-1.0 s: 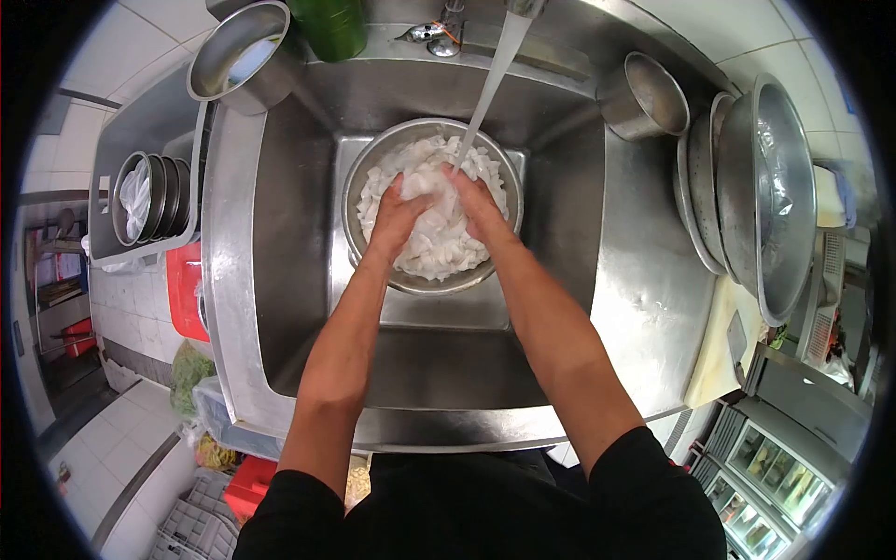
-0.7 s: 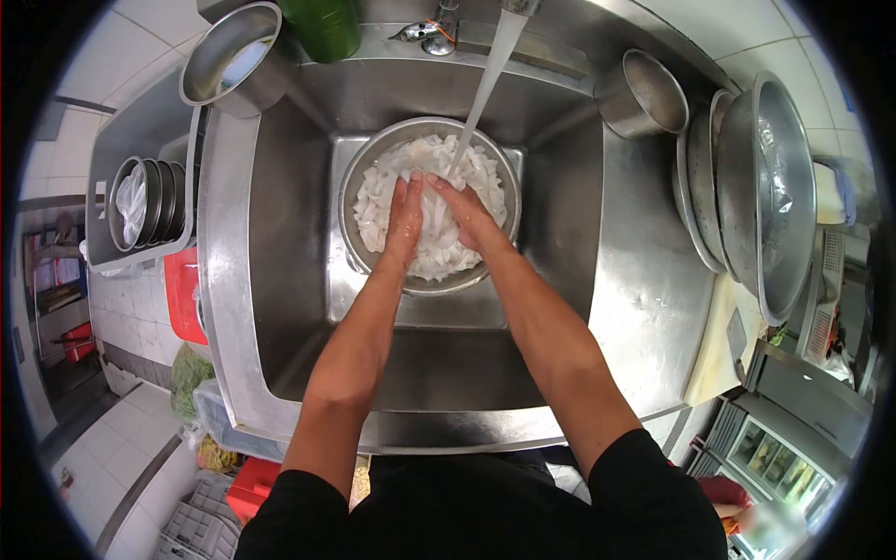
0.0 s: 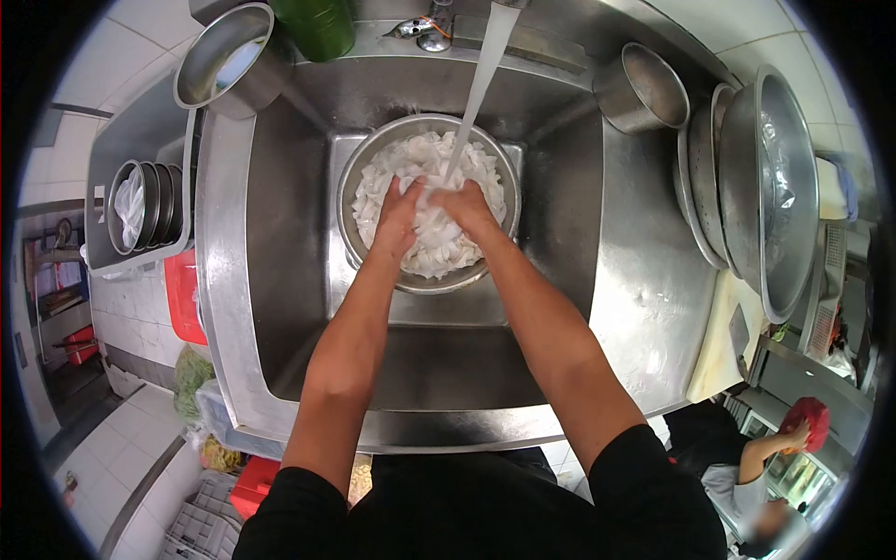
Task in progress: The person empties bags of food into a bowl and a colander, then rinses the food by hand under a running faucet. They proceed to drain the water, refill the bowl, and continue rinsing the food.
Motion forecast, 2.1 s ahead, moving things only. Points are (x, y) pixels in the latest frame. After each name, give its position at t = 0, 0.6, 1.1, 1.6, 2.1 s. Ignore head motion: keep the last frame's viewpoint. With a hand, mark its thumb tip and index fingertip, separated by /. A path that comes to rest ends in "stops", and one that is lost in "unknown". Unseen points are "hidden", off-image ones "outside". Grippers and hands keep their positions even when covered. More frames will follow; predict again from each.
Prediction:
left hand: (423, 177)/(410, 172) (409, 166)/(406, 166) (419, 201)/(414, 173) (442, 267)/(423, 204) (442, 275)/(442, 231)
right hand: (431, 199)/(434, 186) (435, 171)/(444, 157) (434, 186)/(436, 172) (451, 227)/(453, 192) (449, 201)/(455, 177)

